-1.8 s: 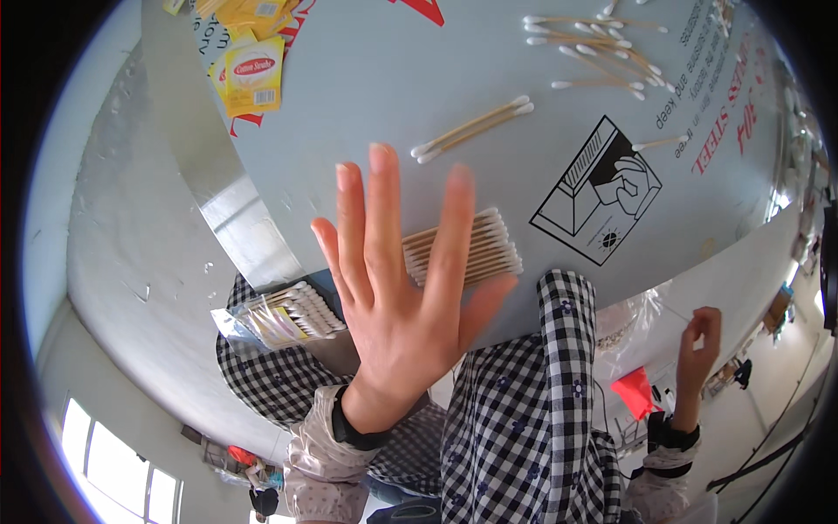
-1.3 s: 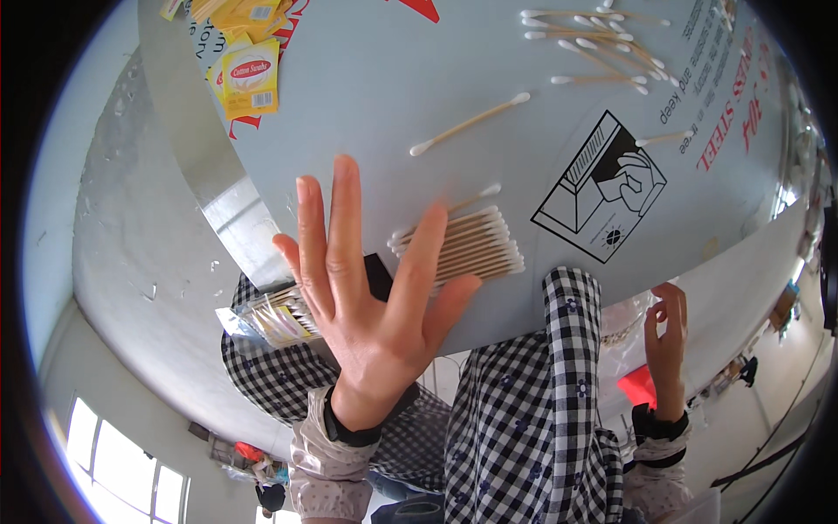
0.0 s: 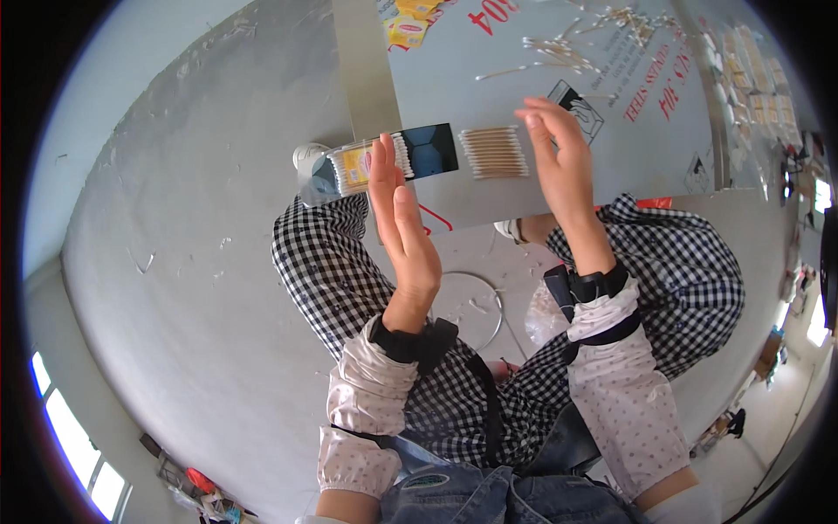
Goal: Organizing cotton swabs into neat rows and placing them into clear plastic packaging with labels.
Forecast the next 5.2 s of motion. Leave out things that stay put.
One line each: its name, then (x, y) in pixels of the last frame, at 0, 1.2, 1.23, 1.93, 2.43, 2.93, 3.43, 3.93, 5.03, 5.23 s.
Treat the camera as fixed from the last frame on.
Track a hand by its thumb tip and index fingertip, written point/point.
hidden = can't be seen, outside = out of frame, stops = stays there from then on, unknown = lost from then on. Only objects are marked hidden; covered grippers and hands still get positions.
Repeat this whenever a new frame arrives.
clear plastic swab bag with yellow label: (348, 169) (348, 169) (348, 169) (379, 170) (383, 174) (382, 174) (382, 171) (370, 173) (397, 293) (494, 231)
neat row of cotton swabs: (494, 152) (471, 162) (469, 162) (435, 158) (417, 165) (408, 168) hidden hidden hidden hidden
left hand: (410, 182)/(382, 135) (417, 140)/(409, 102) (405, 144)/(396, 104) (364, 130)/(359, 162) (368, 133)/(365, 167) (368, 131)/(363, 165) (365, 128)/(362, 161) (360, 189)/(354, 149) (408, 282)/(424, 216) (492, 227)/(484, 168)
right hand: (527, 117)/(524, 108) (484, 129)/(474, 87) (483, 129)/(473, 87) (454, 118)/(436, 81) (440, 120)/(416, 80) (434, 125)/(401, 90) (387, 124)/(371, 95) (476, 122)/(445, 104) (424, 289)/(407, 244) (518, 229)/(500, 196)

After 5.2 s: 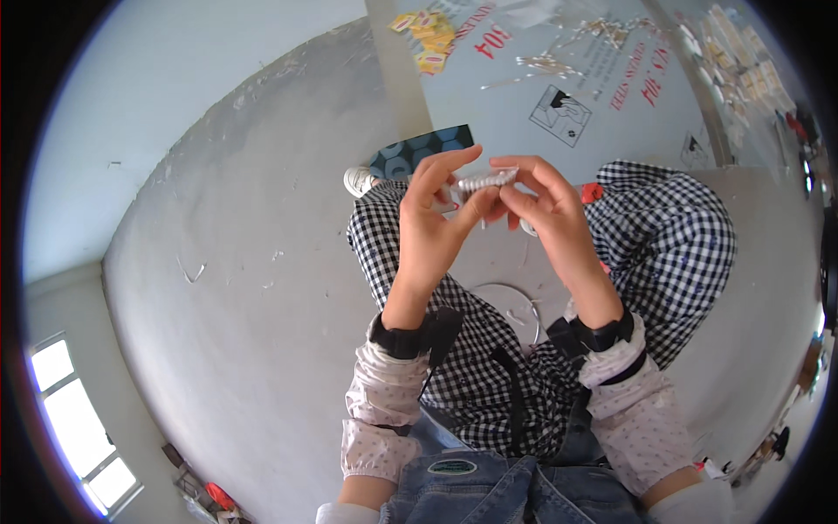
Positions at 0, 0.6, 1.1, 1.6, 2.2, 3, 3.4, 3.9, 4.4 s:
clear plastic swab bag with yellow label: (482, 186) (500, 170) (502, 172) (501, 161) (502, 163) (573, 272) (603, 332) (603, 328) (611, 311)
left hand: (488, 191)/(478, 151) (499, 154)/(497, 149) (505, 162)/(499, 155) (488, 166)/(488, 151) (494, 163)/(490, 151) (565, 264)/(574, 240) (585, 327)/(590, 321) (558, 328)/(558, 325) (586, 388)/(555, 268)
right hand: (502, 187)/(490, 168) (513, 153)/(506, 155) (514, 155)/(508, 156) (527, 151)/(516, 149) (518, 156)/(514, 153) (600, 257)/(607, 258) (637, 330)/(641, 334) (650, 326)/(654, 324) (647, 288)/(639, 278)

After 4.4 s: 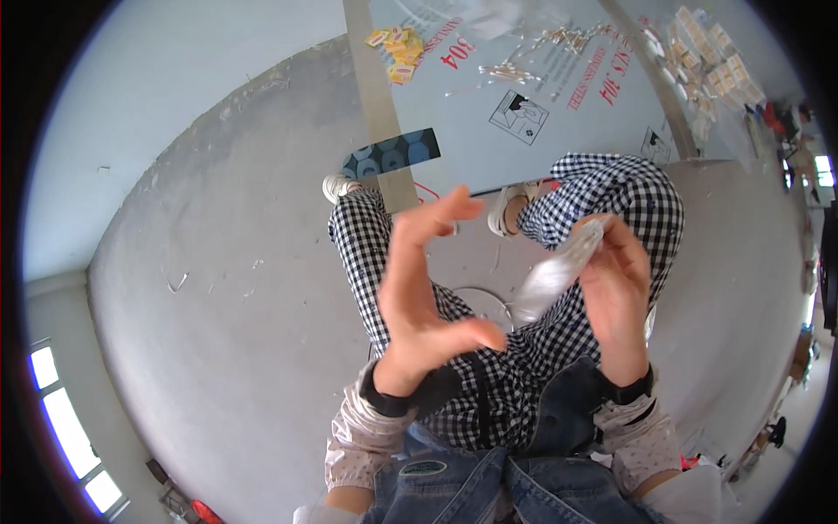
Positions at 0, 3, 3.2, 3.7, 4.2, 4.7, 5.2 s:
pile of loose cotton swabs: (563, 39) (563, 39) (563, 39) (563, 45) (502, 69) (512, 75) (518, 91)
left hand: (525, 325)/(476, 210) (372, 139)/(375, 132) (377, 129)/(381, 121) (456, 89)/(463, 71) (493, 87)/(489, 57) (507, 91)/(494, 53) (511, 86)/(498, 61)
right hand: (585, 243)/(577, 237) (605, 32)/(625, 39) (595, 22)/(621, 30) (585, 40)/(582, 33) (515, 67)/(503, 52) (526, 36)/(520, 31) (523, 68)/(520, 61)

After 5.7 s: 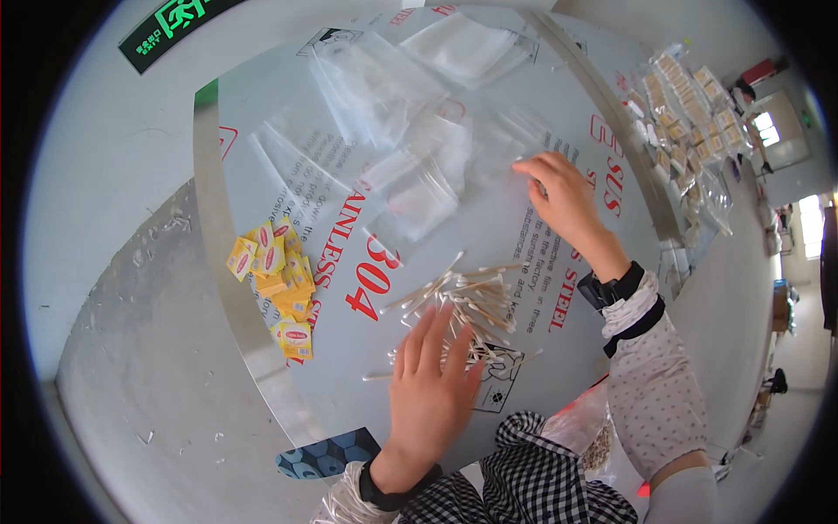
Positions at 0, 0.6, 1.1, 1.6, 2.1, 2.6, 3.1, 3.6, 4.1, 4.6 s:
pile of loose cotton swabs: (469, 307) (449, 298) stops
small bunch of cotton swabs: hidden (418, 357) (405, 355) (405, 355) (405, 355) (405, 355) (405, 355) (428, 358) (434, 357) (445, 383)
left hand: (471, 365)/(462, 325) (490, 394)/(491, 353) (500, 379)/(465, 328) (496, 396)/(469, 349) (499, 380)/(475, 336) (500, 391)/(478, 351) (488, 379)/(472, 340) (378, 390)/(372, 361) (407, 404)/(402, 360) (323, 354)/(319, 337)
right hand: (535, 183)/(523, 173) (513, 209)/(507, 207) (542, 120)/(559, 96) (509, 69)/(540, 66) (584, 119)/(579, 105) (560, 84)/(555, 75) (486, 204)/(474, 197) (484, 385)/(479, 361) (483, 352)/(474, 346) (476, 377)/(465, 372)

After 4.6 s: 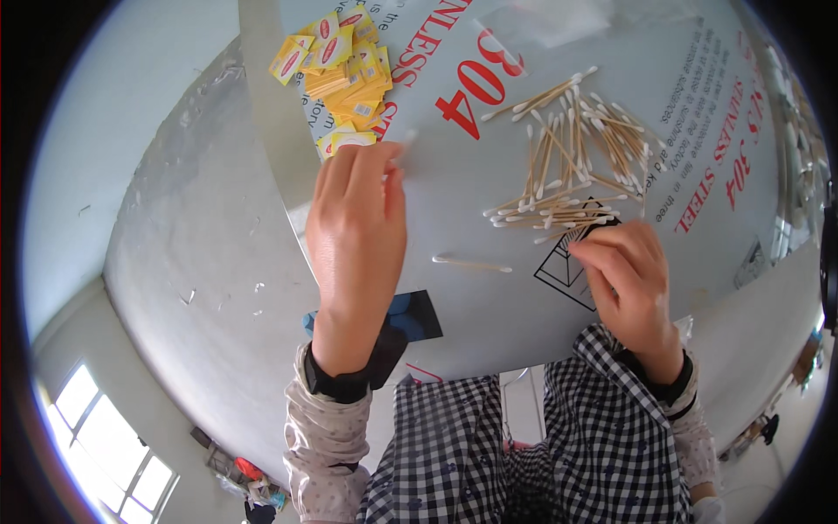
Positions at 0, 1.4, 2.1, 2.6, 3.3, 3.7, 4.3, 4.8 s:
small bunch of cotton swabs: (550, 216) (550, 216) (550, 216) (550, 216) (550, 216) (550, 216) (550, 216) (561, 260)
single cotton swab: hidden hidden hidden hidden (635, 214) (698, 336) hidden hidden
left hand: (390, 184)/(389, 158) (515, 220)/(520, 195) (507, 232)/(510, 225) (522, 232)/(533, 210) (482, 239)/(481, 206) (452, 289)/(448, 282) (465, 290)/(471, 282) (543, 316)/(542, 238)
right hand: (587, 261)/(582, 249) (573, 186)/(541, 162) (615, 192)/(613, 181) (590, 186)/(580, 158) (662, 208)/(653, 197) (720, 323)/(719, 331) (647, 289)/(651, 274) (603, 256)/(596, 236)

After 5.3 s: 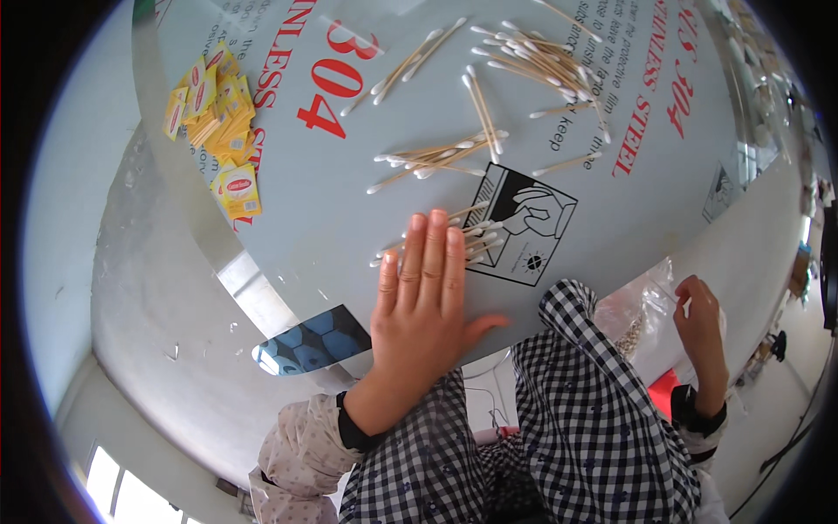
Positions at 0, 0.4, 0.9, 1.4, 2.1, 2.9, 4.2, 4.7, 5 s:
small bunch of cotton swabs: (465, 242) (460, 226) (471, 232) (455, 224) stops
single cotton swab: (567, 164) (560, 167) (506, 284) hidden hidden hidden hidden hidden hidden
single cotton swab: (483, 113) (483, 113) (483, 113) (483, 113) (474, 100) (432, 117) (431, 117) (429, 101) (413, 101)
left hand: (500, 315)/(448, 227) (494, 303)/(434, 208) (494, 316)/(449, 222) (345, 302)/(290, 202) (431, 175)/(437, 140) (385, 172)/(385, 152) (382, 166)/(379, 149) (389, 165)/(387, 146) (379, 157)/(374, 149)
right hand: (683, 299)/(683, 288) (605, 170)/(601, 160) (543, 280)/(539, 274) (487, 263)/(478, 250) (504, 127)/(508, 104) (487, 99)/(460, 83) (491, 115)/(487, 104) (486, 92)/(472, 81) (470, 88)/(454, 77)

